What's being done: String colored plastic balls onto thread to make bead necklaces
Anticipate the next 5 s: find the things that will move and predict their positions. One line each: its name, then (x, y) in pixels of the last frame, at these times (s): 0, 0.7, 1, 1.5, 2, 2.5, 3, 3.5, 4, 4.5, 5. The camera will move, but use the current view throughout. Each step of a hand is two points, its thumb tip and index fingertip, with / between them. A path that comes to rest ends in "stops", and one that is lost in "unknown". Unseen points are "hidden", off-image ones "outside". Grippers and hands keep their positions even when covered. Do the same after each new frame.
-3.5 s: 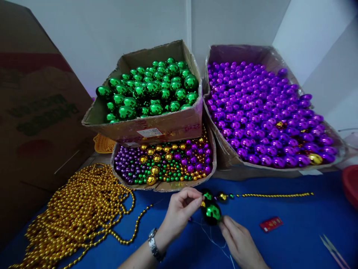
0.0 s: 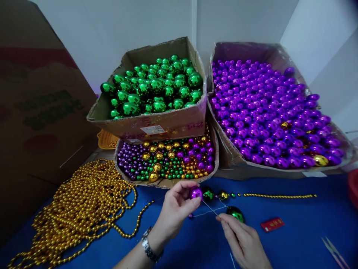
medium purple ball: (196, 194) (195, 196) (196, 198) (215, 208) (217, 204) (215, 207) (213, 208) (210, 212) (210, 214) (220, 221) (215, 220)
small green bead: hidden hidden hidden hidden (193, 170) (192, 178) (191, 179) (192, 190) (198, 197) (213, 211) (211, 214)
long threading needle: (210, 208) (209, 208) (210, 211) (203, 194) (204, 189) (204, 193) (203, 195) (201, 200) (203, 205) (200, 202) (198, 199)
left hand: (201, 199)/(197, 185) (199, 199)/(196, 187) (200, 201)/(198, 188) (188, 176)/(191, 173) (193, 169)/(197, 168) (191, 175)/(194, 176) (191, 177)/(192, 178) (190, 189)/(192, 187) (196, 197)/(197, 194) (212, 211)/(211, 206) (211, 217)/(212, 209)
right hand: (226, 226)/(217, 219) (225, 228)/(216, 221) (223, 228)/(214, 222) (227, 224)/(219, 217) (229, 221)/(220, 215) (227, 222)/(217, 216) (226, 223)/(216, 217) (223, 229)/(215, 224) (222, 229)/(214, 224) (234, 236)/(224, 227) (225, 230)/(220, 235)

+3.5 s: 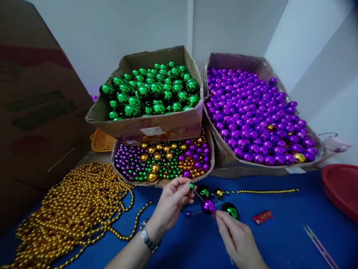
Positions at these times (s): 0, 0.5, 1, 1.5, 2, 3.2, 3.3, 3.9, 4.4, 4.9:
medium purple ball: (208, 206) (208, 209) (217, 215) (213, 214) (213, 209) hidden hidden (216, 206) (209, 211) (210, 210)
small green bead: (191, 186) (197, 193) (211, 204) (209, 206) (207, 201) hidden hidden (210, 198) (202, 203) (202, 203)
long threading needle: (199, 197) (201, 201) (199, 198) (196, 195) (200, 191) hidden hidden (204, 188) (196, 195) (195, 195)
left hand: (190, 184)/(192, 183) (196, 192)/(196, 190) (210, 203)/(209, 200) (210, 209)/(210, 203) (160, 169)/(159, 166) outside (269, 240)/(285, 221) (166, 174)/(164, 171) (185, 172)/(188, 167) (185, 173)/(186, 167)
right hand: (220, 221)/(213, 217) (219, 221)/(212, 217) (230, 227)/(221, 219) (222, 222)/(217, 228) (222, 218)/(217, 222) unknown

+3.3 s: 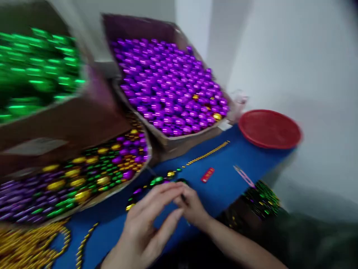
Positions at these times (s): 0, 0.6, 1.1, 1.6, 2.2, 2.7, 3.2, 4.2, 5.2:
medium purple ball: hidden (149, 199) (142, 208) (144, 207) (143, 210) (145, 209) (142, 211) stops
small green bead: hidden (143, 195) (134, 204) (135, 204) (134, 206) (137, 205) (134, 207) stops
medium gold ball: hidden hidden (95, 190) (92, 192) (103, 201) (103, 203) (105, 205) stops
long threading needle: hidden (135, 187) (126, 200) (126, 200) (128, 203) (131, 203) hidden hidden hidden
left hand: (174, 213)/(181, 189) (83, 196)/(83, 193) (87, 188)/(100, 177) (85, 190)/(93, 180) (104, 201)/(108, 189) (104, 205)/(105, 192) (105, 207)/(106, 194) (105, 207)/(107, 195) (105, 209)/(103, 197)
right hand: (171, 194)/(170, 197) (156, 206)/(156, 214) (153, 211)/(147, 217) (154, 210)/(150, 216) (153, 213)/(149, 219) (155, 213)/(151, 219) (152, 214)/(151, 223) stops

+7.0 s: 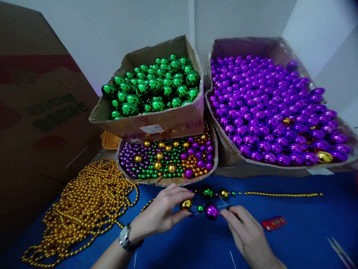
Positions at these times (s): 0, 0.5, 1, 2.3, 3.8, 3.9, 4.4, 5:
medium purple ball: (211, 211) (218, 211) (210, 219) (211, 220) (216, 219) (214, 218) stops
small green bead: (200, 208) (209, 203) (201, 210) (205, 211) (208, 210) (207, 209) (206, 207) (204, 208)
medium gold ball: (186, 204) (176, 185) (179, 184) (197, 201) (200, 200) (198, 199) (197, 196) (195, 198)
small purple bead: hidden hidden hidden hidden hidden hidden (180, 178) (186, 188)
long threading needle: (195, 207) (200, 196) (193, 201) hidden (191, 190) (190, 189) (189, 188) (200, 197)
left hand: (190, 214)/(198, 196) (179, 190)/(183, 177) (177, 181)/(180, 176) (199, 206)/(199, 193) (169, 159)/(172, 156) (174, 160)/(176, 156) (179, 177)/(182, 175) (183, 185)/(186, 184)
right hand: (233, 220)/(220, 214) (231, 223)/(222, 217) (224, 233)/(217, 232) (219, 224)/(214, 216) (224, 222)/(217, 213) stops

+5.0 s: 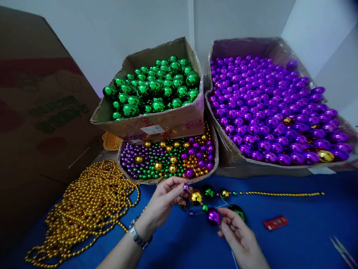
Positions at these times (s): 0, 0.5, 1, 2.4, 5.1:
medium purple ball: (213, 216) (214, 224) hidden hidden (175, 212)
small green bead: (205, 208) hidden hidden hidden (182, 211)
medium gold ball: (196, 197) (208, 216) (218, 224) hidden (191, 211)
small purple bead: (186, 188) hidden hidden (225, 233) (199, 211)
long threading needle: (201, 196) (215, 207) (225, 200) hidden hidden
left hand: (184, 185)/(187, 184) (202, 210)/(206, 211) (206, 198)/(211, 191) (227, 245)/(222, 234) (161, 149)/(172, 144)
right hand: (224, 221)/(218, 210) (228, 229)/(220, 214) (224, 212)/(218, 214) unknown

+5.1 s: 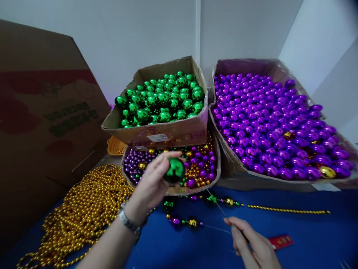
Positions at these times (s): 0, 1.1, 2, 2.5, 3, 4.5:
large green ball: (174, 170) (178, 201) (171, 197) (177, 197) (191, 208) (218, 222)
long threading needle: hidden (205, 215) (201, 219) (200, 225) (207, 228) (203, 204)
left hand: (169, 157)/(178, 153) (181, 204)/(182, 186) (163, 187)/(171, 182) (168, 186)/(177, 183) (188, 207)/(188, 194) (192, 181)/(187, 183)

